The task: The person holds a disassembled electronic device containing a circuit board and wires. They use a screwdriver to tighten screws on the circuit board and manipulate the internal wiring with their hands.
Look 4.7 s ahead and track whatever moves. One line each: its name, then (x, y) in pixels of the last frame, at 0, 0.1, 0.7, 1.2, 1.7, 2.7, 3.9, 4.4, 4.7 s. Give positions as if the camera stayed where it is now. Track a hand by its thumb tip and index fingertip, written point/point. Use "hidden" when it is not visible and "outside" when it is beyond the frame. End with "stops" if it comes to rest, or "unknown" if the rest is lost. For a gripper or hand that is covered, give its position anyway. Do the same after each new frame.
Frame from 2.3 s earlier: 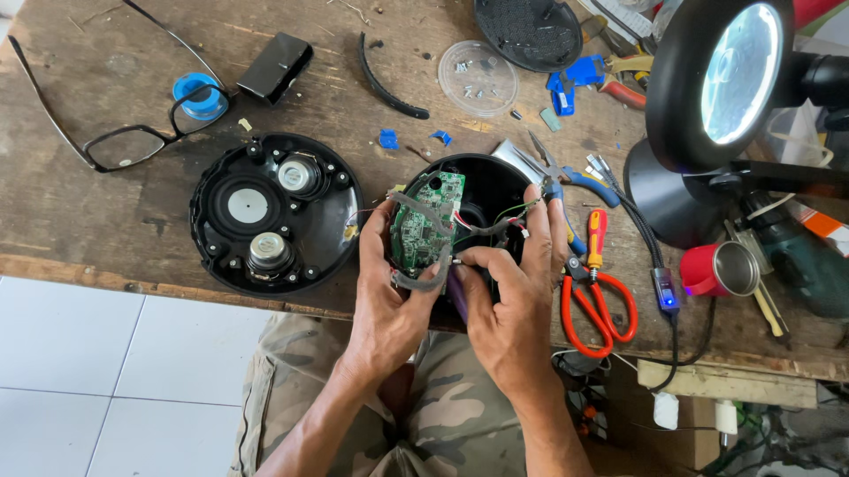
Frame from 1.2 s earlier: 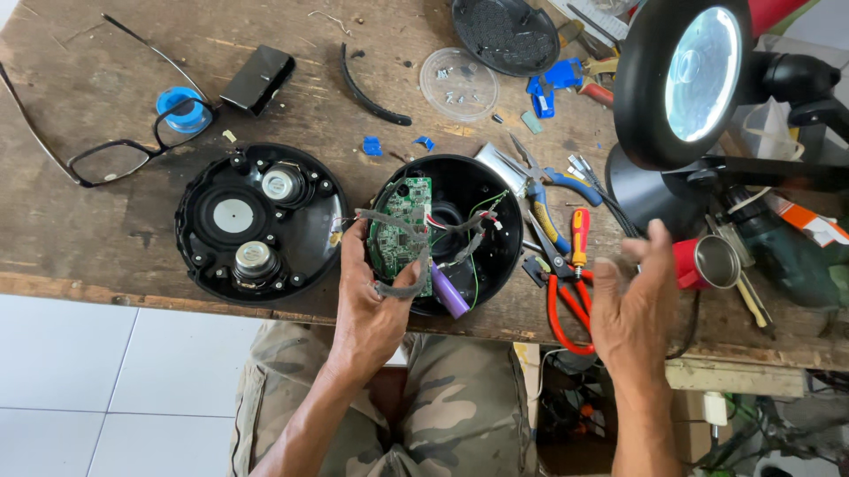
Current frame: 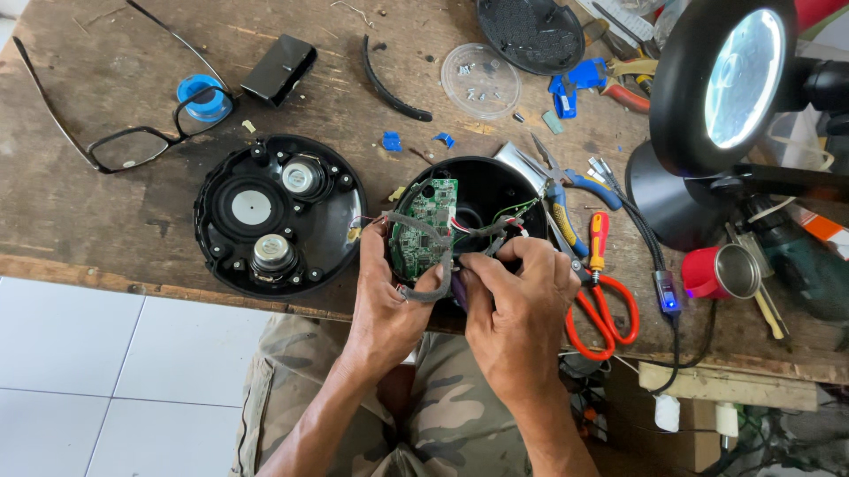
black round plastic housing: (470, 231) (469, 230) (470, 232) (469, 231) (468, 231) (470, 242) (477, 239) (455, 249) (463, 250)
green circuit board with wires: (424, 229) (424, 229) (425, 229) (425, 227) (424, 228) (431, 218) (429, 204) (418, 192) (420, 203)
left hand: (438, 262)/(412, 222) (438, 263)/(412, 226) (438, 263)/(402, 211) (446, 261)/(397, 207) (441, 262)/(395, 204) (435, 258)/(397, 203) (481, 270)/(482, 265) (435, 261)/(440, 264) (446, 274)/(452, 262)
right hand: (465, 272)/(464, 260) (468, 270)/(463, 262) (463, 272)/(463, 265) (465, 256)/(460, 258) (470, 253)/(470, 255) (545, 266)/(545, 251) (511, 341)/(518, 287) (478, 292)/(465, 236) (480, 282)/(486, 283)

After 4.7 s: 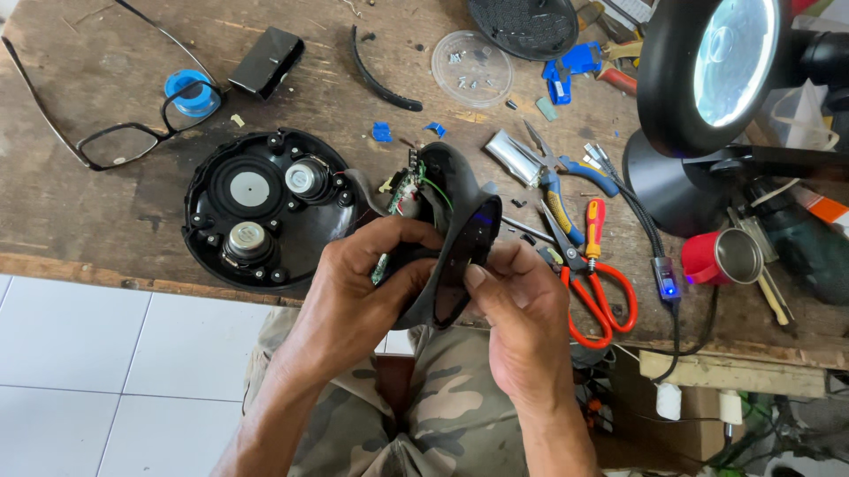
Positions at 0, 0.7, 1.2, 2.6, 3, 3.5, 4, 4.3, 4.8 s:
black round plastic housing: (451, 238) (452, 256) (447, 260) (463, 260) (462, 269) (458, 255) stops
green circuit board with wires: (406, 192) (421, 204) (421, 204) (422, 218) (428, 227) stops
left hand: (434, 263)/(440, 251) (437, 276)/(443, 276) (429, 276)/(438, 275) (444, 287)/(470, 281) (403, 285)/(423, 258) (402, 276)/(412, 256) (406, 283)/(429, 266) (414, 282)/(428, 267) (417, 277)/(430, 279)
right hand: (469, 271)/(476, 272) (464, 296)/(462, 288) (450, 291)/(466, 296) (490, 300)/(497, 300) (510, 292)/(510, 300) (442, 283)/(442, 274) (452, 269)/(444, 275) stops

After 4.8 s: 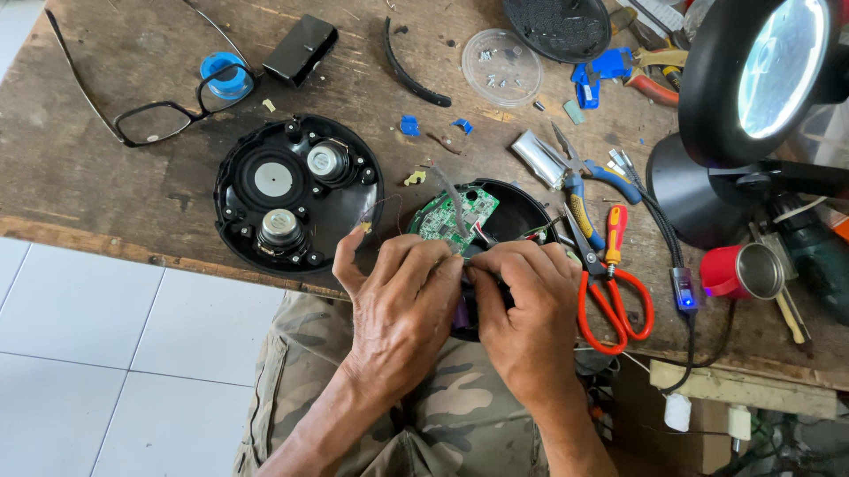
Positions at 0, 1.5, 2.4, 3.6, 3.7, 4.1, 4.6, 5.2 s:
black round plastic housing: (482, 254) (509, 263) (514, 274) (518, 278) (517, 278) (520, 279) (522, 280) (524, 285)
green circuit board with wires: (455, 221) (486, 236) (494, 239) (500, 246) (500, 244) (506, 246) (509, 247) (511, 256)
left hand: (443, 269)/(455, 273) (461, 291)/(452, 217) (461, 284)/(451, 216) (472, 292)/(452, 221) (471, 292)/(455, 223) (469, 295)/(460, 231) (481, 288)/(465, 233) (485, 293)/(468, 240)
right hand: (474, 263)/(475, 272) (489, 290)/(490, 292) (535, 305)/(537, 288) (507, 305)/(510, 288) (507, 302)/(509, 295) (506, 299)/(507, 294) (505, 300)/(514, 285) (508, 306)/(525, 294)

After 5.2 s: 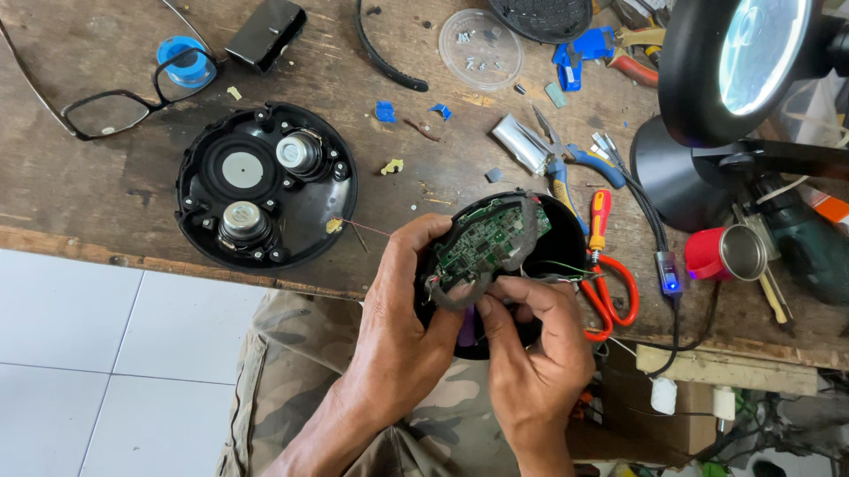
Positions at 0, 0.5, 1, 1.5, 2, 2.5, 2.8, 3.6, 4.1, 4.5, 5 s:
black round plastic housing: (503, 273) (506, 277) (508, 278) (511, 278) (515, 273) (518, 270) (507, 261) (493, 257) stops
green circuit board with wires: (488, 244) (492, 248) (493, 251) (495, 250) (500, 255) (505, 254) (503, 261) (474, 225) (482, 228) stops
left hand: (463, 283)/(444, 228) (461, 288)/(448, 233) (450, 298)/(448, 237) (459, 300)/(455, 233) (459, 306)/(464, 249) (455, 314)/(472, 251) (436, 311)/(458, 235) (447, 264)/(429, 209) (455, 270)/(436, 216) stops
right hand: (488, 295)/(504, 282) (488, 297)/(504, 292) (493, 299)/(513, 296) (494, 302)/(517, 301) (501, 301)/(529, 298) (498, 294)/(528, 298) (484, 281)/(514, 285) (483, 277)/(506, 273) (481, 274)/(513, 274) (485, 275)/(518, 273) (481, 275)/(514, 266)

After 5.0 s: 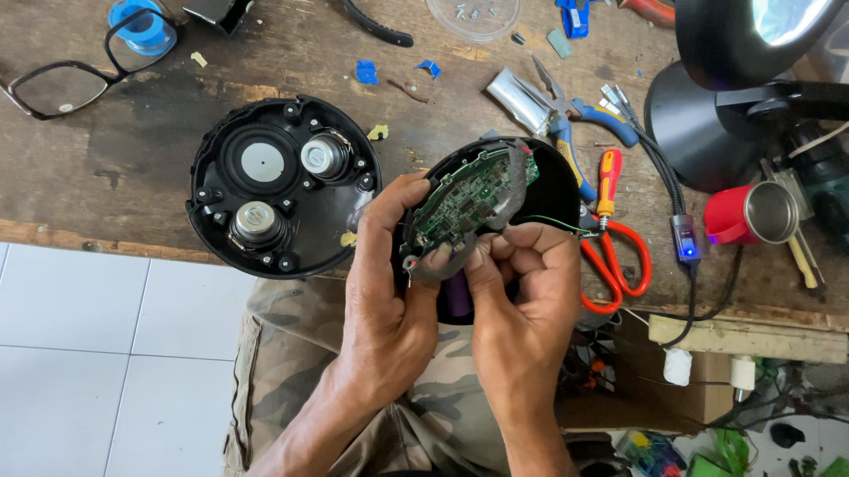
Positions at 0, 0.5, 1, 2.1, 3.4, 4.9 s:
black round plastic housing: (490, 231) (508, 238) (491, 222) (479, 220) (472, 277) (483, 265)
green circuit board with wires: (470, 199) (495, 223) (470, 189) (461, 175) (476, 228) (473, 209)
left hand: (439, 247)/(419, 190) (432, 281)/(454, 213) (438, 237)/(415, 174) (426, 219)/(411, 152) (442, 215)/(446, 187) (439, 235)/(453, 173)
right hand: (474, 251)/(509, 239) (485, 265)/(521, 239) (472, 251)/(503, 228) (529, 257)/(526, 237) (556, 231)/(538, 193) (471, 267)/(479, 256)

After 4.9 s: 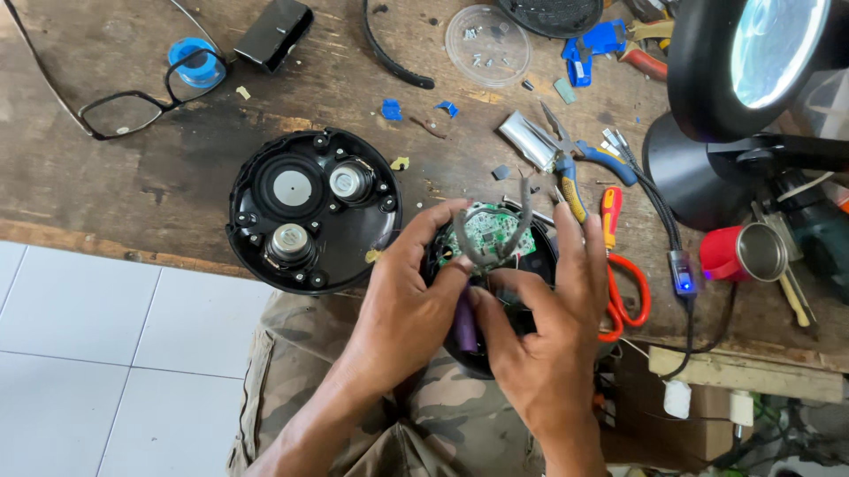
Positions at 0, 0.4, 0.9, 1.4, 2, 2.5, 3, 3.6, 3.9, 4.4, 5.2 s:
black round plastic housing: (496, 289) (485, 291) (493, 294) (482, 284) (487, 275) (487, 274) (487, 273) (491, 274) (491, 275) (498, 277) (499, 275)
green circuit board with wires: (488, 237) (475, 239) (481, 241) (475, 230) (477, 223) (476, 223) (475, 225) (478, 227) (483, 228) (495, 229) (494, 228)
left hand: (457, 259)/(471, 204) (448, 250)/(459, 202) (456, 258)/(464, 208) (437, 244)/(449, 197) (433, 240)/(445, 194) (439, 238)/(449, 198) (436, 233)/(444, 190) (441, 259)/(430, 198) (445, 256)/(452, 199) (469, 271)/(457, 242) (464, 257)/(453, 245)
right hand: (485, 290)/(492, 280) (500, 278)/(500, 277) (487, 285)/(490, 280) (518, 302)/(518, 289) (496, 294)/(505, 295) (502, 288)/(510, 290) (526, 298)/(562, 254) (538, 303)/(559, 260) (545, 304)/(564, 262) (542, 316)/(571, 265) (540, 314)/(572, 262)

